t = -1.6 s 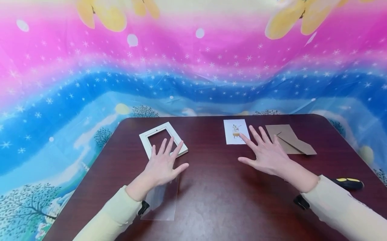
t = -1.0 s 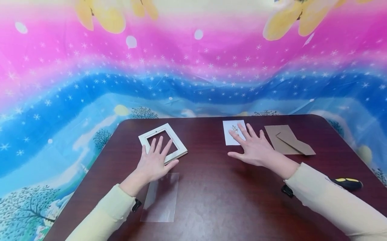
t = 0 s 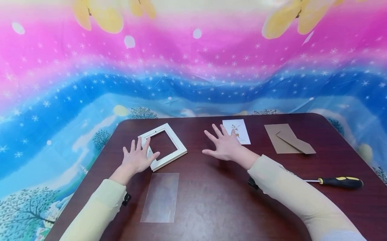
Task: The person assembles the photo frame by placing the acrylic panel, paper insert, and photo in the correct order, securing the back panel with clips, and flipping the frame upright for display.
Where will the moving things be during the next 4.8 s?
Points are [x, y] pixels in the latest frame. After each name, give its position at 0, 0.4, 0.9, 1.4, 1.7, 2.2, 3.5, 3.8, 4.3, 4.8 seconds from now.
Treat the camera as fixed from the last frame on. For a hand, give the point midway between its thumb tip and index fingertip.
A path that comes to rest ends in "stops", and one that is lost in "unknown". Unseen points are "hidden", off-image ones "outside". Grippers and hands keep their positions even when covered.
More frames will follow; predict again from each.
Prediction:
white photo frame: [162, 146] [162, 146] [162, 146] [162, 145] [161, 145] [162, 146] [165, 135] [172, 131] [188, 132] [203, 138]
left hand: [155, 145] [149, 144] [146, 144] [146, 148] [151, 154] [152, 155] [151, 139] [158, 136] [172, 137] [186, 141]

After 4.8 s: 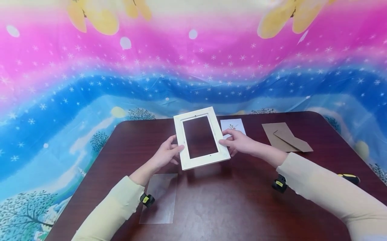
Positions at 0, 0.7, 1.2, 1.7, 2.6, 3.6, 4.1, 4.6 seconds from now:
white photo frame: [201, 138] [215, 146] [220, 153] [222, 163] [225, 169] stops
left hand: [184, 141] [197, 148] [200, 150] [202, 158] [205, 162] [204, 162] [178, 155] [156, 174]
right hand: [222, 140] [235, 147] [239, 145] [239, 156] [242, 163] stops

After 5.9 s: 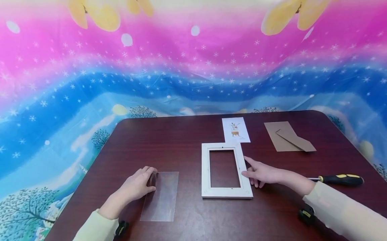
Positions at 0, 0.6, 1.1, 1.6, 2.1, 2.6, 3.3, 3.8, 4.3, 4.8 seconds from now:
clear acrylic panel: [160, 196] [160, 196] [160, 196] [159, 195] [159, 195] [159, 190] [170, 174] [185, 158] [203, 149] [213, 148]
left hand: [158, 182] [159, 182] [159, 182] [160, 178] [158, 175] [156, 171] [163, 155] [177, 141] [194, 133] [204, 132]

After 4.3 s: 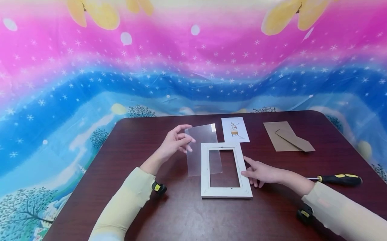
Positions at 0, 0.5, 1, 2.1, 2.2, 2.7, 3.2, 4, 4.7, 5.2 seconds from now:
clear acrylic panel: [203, 149] [213, 148] [218, 154] [222, 163] [223, 164] [223, 166] stops
left hand: [194, 132] [203, 131] [211, 136] [216, 145] [216, 145] [216, 149] [217, 151] [218, 152] [217, 153] [217, 156]

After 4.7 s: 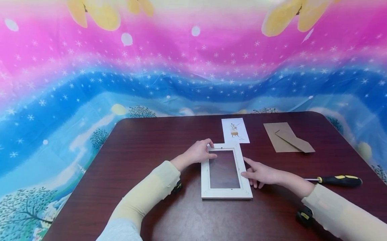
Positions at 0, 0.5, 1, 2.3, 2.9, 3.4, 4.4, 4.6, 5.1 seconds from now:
left hand: [217, 154] [217, 156] [217, 156] [207, 148] [208, 151] stops
right hand: [243, 166] [243, 166] [242, 166] [243, 166] [243, 166] [244, 148] [256, 126] [254, 129] [251, 132]

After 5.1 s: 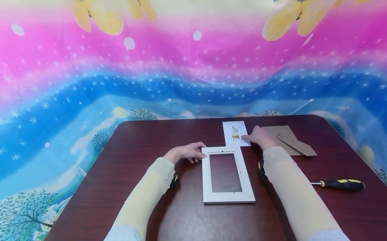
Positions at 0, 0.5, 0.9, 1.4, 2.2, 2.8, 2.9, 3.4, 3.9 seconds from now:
white deer picture card: [236, 134] [237, 134] [238, 134] [238, 133] [237, 133] [241, 130] [242, 130] [248, 128] [256, 133]
right hand: [252, 135] [251, 139] [250, 139] [250, 139] [252, 138] [255, 132] [255, 131] [261, 129] [266, 130]

